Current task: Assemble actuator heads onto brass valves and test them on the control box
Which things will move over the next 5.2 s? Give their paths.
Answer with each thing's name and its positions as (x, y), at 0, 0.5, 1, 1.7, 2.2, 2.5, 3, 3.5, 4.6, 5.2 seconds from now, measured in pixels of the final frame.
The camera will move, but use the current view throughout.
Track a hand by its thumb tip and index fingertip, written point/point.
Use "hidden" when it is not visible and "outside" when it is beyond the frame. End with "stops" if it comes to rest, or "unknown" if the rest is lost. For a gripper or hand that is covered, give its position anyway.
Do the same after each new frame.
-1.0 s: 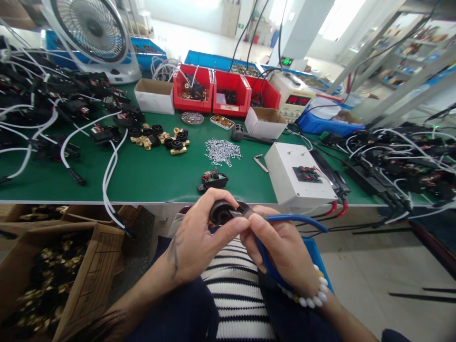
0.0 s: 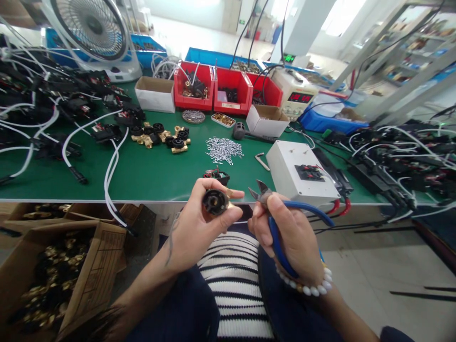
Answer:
blue-handled cutting pliers: (281, 214) (277, 218) (273, 223) (270, 227) (266, 227) (267, 225) (262, 221) (253, 187) (256, 184) (256, 184)
brass valve with black collar: (216, 203) (221, 199) (225, 200) (226, 206) (221, 208) (223, 208) (219, 209) (223, 202) (262, 211) (243, 213)
left hand: (243, 207)/(225, 194) (247, 208)/(229, 188) (241, 210)/(233, 182) (254, 222)/(233, 186) (252, 220)/(229, 191) (254, 223)/(231, 191) (252, 218)/(229, 194) (241, 210)/(234, 189) (228, 183)/(216, 169) (204, 159)/(220, 161)
right hand: (269, 192)/(255, 215) (268, 199)/(254, 224) (258, 204)/(248, 231) (253, 207)/(246, 236) (250, 209)/(245, 236) (251, 207)/(245, 239) (245, 205)/(240, 235) (240, 186)/(244, 194) (254, 221)/(257, 199) (254, 219)/(239, 201)

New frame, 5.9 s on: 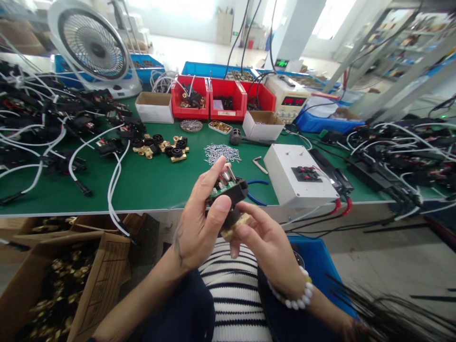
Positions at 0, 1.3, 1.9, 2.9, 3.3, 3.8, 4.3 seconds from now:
brass valve with black collar: (234, 223) (262, 229) (218, 193) (227, 205) (234, 216) (232, 215) (237, 211)
black actuator head with white cable: (228, 192) (253, 192) (208, 183) (217, 187) (221, 192) (218, 191) (223, 192)
small silver metal pin: hidden hidden (241, 156) (233, 181) (228, 191) (225, 194) hidden
left hand: (227, 196)/(226, 156) (264, 232)/(246, 186) (223, 196)/(202, 177) (233, 208)/(216, 177) (241, 218)/(222, 178) (240, 221)/(221, 178) (245, 227)/(227, 178)
right hand: (237, 221)/(230, 204) (293, 175)/(255, 174) (241, 155)/(243, 153) (236, 174)/(232, 173) (234, 186)/(228, 195) (233, 184)/(229, 194) unknown

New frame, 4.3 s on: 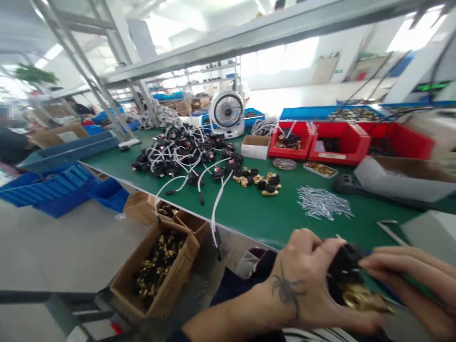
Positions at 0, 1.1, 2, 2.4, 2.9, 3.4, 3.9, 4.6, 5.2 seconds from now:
blue-handled cutting pliers: hidden (363, 269) outside outside (373, 263) outside (360, 266) (364, 265) (368, 265)
brass valve with black collar: (362, 297) (327, 259) (328, 263) (330, 264) (328, 265) (330, 263) (330, 266) (337, 277) (324, 257)
black actuator head with white cable: (345, 261) (318, 240) (321, 243) (324, 244) (320, 244) (324, 242) (323, 245) (328, 251) (317, 240)
left hand: (378, 332)/(344, 242) (335, 269)/(313, 227) (336, 272)/(320, 230) (337, 273)/(324, 232) (336, 272)/(322, 231) (337, 274)/(324, 231) (337, 274)/(324, 232) (343, 283)/(335, 240) (329, 264)/(315, 226)

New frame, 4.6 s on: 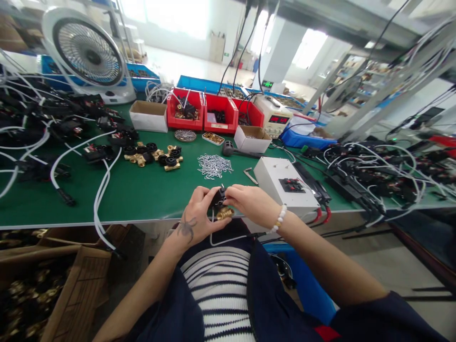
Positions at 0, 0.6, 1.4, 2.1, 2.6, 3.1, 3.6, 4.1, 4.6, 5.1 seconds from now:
brass valve with black collar: (224, 214) (216, 204) (217, 206) (222, 209) (223, 208) (222, 211) (224, 208) (221, 211) (224, 207) (226, 208)
gray rubber mallet: (229, 148) (227, 147) (266, 73) (232, 186) (293, 131) (226, 192) (270, 145) (227, 194) (219, 184) (238, 168)
left hand: (227, 216)/(221, 188) (219, 207)/(209, 183) (222, 208)/(210, 184) (226, 210)/(215, 185) (227, 211)/(216, 185) (227, 210)/(217, 186) (228, 211)/(218, 186) (228, 210)/(219, 186) (229, 210)/(218, 197) (229, 210)/(218, 202)
right hand: (223, 200)/(226, 200) (236, 146)/(239, 149) (260, 109)/(252, 126) (251, 188)/(264, 209) (277, 164)/(272, 194) (251, 184)/(264, 208) (262, 172)/(269, 202) (242, 195)/(260, 215) (226, 213)/(223, 201) (246, 188)/(239, 191)

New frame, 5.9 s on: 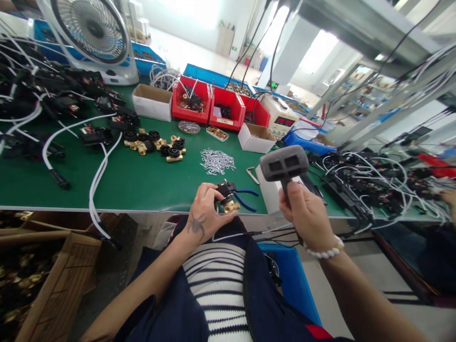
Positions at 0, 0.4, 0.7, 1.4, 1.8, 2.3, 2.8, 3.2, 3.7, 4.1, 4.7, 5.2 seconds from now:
blue-handled cutting pliers: (243, 197) (243, 197) (243, 197) (243, 197) (243, 197) (243, 197) (243, 196) (243, 196) (277, 173) (277, 189) (244, 200) (273, 187)
gray rubber mallet: (284, 164) (268, 174) (285, 164) (243, 188) (240, 136) (239, 145) stops
left hand: (232, 209)/(222, 201) (232, 209)/(222, 201) (232, 209)/(222, 200) (232, 208)/(220, 201) (230, 206)/(220, 198) (230, 205)/(220, 195) (229, 207)/(217, 198) (229, 207)/(217, 194) (230, 208)/(217, 189) (230, 208)/(218, 189) (230, 208)/(219, 196) (230, 209)/(218, 199)
right hand: (275, 187)/(273, 208) (272, 187)/(273, 209) (273, 185)/(272, 209) (262, 192)/(267, 216) (255, 148)/(255, 147) (230, 181)/(223, 165) (228, 204)/(217, 194) (238, 204)/(241, 186) (284, 179)/(263, 188) (262, 195)/(260, 189) (254, 201)/(249, 196) (263, 195)/(258, 189)

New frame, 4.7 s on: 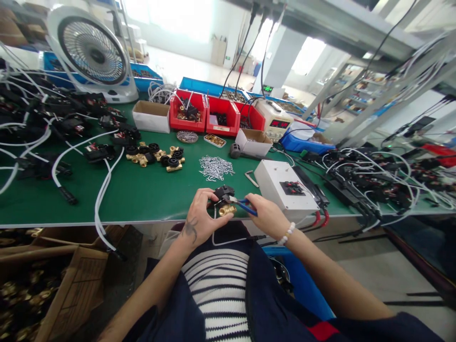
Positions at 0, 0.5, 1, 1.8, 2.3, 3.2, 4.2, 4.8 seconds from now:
blue-handled cutting pliers: (243, 204) (270, 190) (256, 197) (241, 203) (230, 189) (268, 191) (245, 198) (240, 203)
right hand: (254, 205)/(248, 200) (261, 198)/(256, 192) (259, 196)/(254, 193) (254, 203)/(246, 199) (224, 197)/(224, 188) (260, 197)/(254, 192) (257, 198)/(248, 194) (255, 197)/(248, 194)

